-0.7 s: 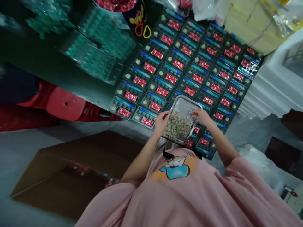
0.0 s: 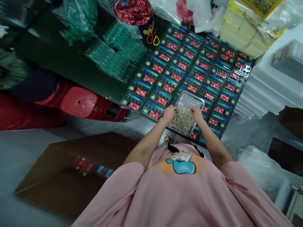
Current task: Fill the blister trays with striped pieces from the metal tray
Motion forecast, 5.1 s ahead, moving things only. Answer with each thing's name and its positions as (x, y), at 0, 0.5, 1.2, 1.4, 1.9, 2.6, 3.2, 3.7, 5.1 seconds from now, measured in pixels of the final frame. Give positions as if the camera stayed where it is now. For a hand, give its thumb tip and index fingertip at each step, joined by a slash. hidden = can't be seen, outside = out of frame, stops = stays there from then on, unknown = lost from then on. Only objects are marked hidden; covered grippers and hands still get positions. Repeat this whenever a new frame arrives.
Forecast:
small stack of striped pieces: hidden hidden hidden hidden hidden (181, 111) hidden hidden (210, 47)
left hand: (175, 112)/(178, 111) (179, 112)/(178, 111) (183, 109)/(180, 110) (183, 109)/(180, 110) (183, 112)/(181, 109) (181, 111)/(179, 112) (179, 112)/(176, 113) (179, 111)/(177, 111) (181, 109)/(182, 108)
right hand: (191, 112)/(189, 111) (187, 110)/(187, 110) (185, 109)/(184, 109) (184, 109)/(184, 109) (184, 110)/(183, 110) (182, 112)/(184, 111) (184, 104)/(182, 103) (183, 105)/(183, 104) (209, 46)/(209, 47)

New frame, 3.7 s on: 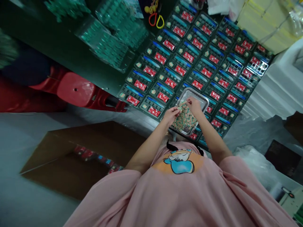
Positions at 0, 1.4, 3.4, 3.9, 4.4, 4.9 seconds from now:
small stack of striped pieces: hidden (222, 37) hidden (220, 24) stops
left hand: (181, 110)/(179, 109) (183, 107)/(184, 105) (183, 106)/(182, 108) stops
right hand: (186, 103)/(185, 102) (223, 34)/(223, 36) (220, 17)/(218, 22) (222, 24)/(219, 25) unknown

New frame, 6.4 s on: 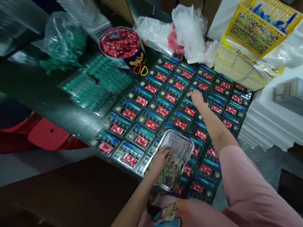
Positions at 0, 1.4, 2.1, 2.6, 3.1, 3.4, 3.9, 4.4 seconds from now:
small stack of striped pieces: hidden hidden hidden hidden hidden (167, 152) (166, 152) (154, 153)
left hand: (169, 156)/(171, 153) (158, 161)/(162, 157) (151, 165)/(155, 161) (153, 161)/(156, 158) (159, 157)/(162, 151) (165, 154)/(168, 148) (165, 154)/(167, 150) (153, 154)/(154, 152)
right hand: (192, 96)/(189, 95) (178, 156)/(177, 154) (170, 147)/(169, 145) (169, 149)/(166, 145) (169, 150)/(169, 149) (165, 156)/(169, 152) (165, 156)/(167, 152) (167, 150)/(166, 147)

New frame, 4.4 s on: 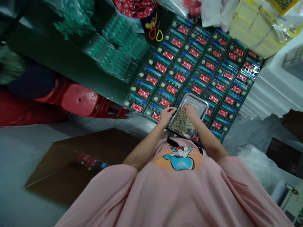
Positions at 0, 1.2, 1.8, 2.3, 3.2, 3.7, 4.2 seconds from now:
small stack of striped pieces: (175, 109) (181, 112) (183, 111) (186, 108) (196, 72) stops
left hand: (175, 110)/(175, 109) (181, 114)/(181, 113) (183, 113)/(183, 110) (187, 110)/(185, 109) (182, 108)/(182, 107) stops

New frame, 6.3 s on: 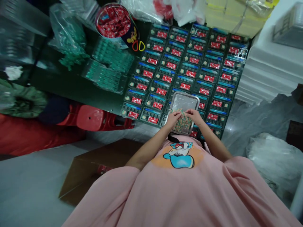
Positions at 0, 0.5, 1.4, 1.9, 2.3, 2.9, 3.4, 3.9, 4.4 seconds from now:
small stack of striped pieces: hidden hidden hidden hidden hidden (179, 114) (179, 104) (177, 84) (177, 84)
left hand: (182, 114)/(182, 113) (182, 114)/(182, 112) (179, 115)/(178, 114) (177, 116)/(176, 114) (178, 115)/(177, 114) (179, 115)/(179, 112) (176, 112)/(176, 109) (170, 111)/(170, 109) (168, 111)/(168, 109)
right hand: (185, 114)/(186, 113) (182, 114)/(183, 113) (187, 113)/(187, 113) (185, 114)/(183, 112) (185, 114)/(183, 113) (180, 114)/(179, 114) (179, 103)/(179, 104) (178, 84)/(178, 84) unknown

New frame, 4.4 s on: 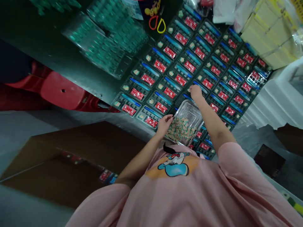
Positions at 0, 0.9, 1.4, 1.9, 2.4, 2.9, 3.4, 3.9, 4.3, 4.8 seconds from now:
metal tray of striped pieces: (185, 124) (186, 124) (186, 124) (166, 107) (152, 103) (150, 104) stops
left hand: (173, 118)/(173, 116) (172, 123)/(174, 119) (173, 122)/(175, 117) (150, 105)/(153, 99) (137, 98)/(140, 93) (136, 99)/(140, 95) (143, 98)/(149, 96) (147, 96)/(149, 94) (144, 95)/(145, 94) (142, 96)/(143, 94)

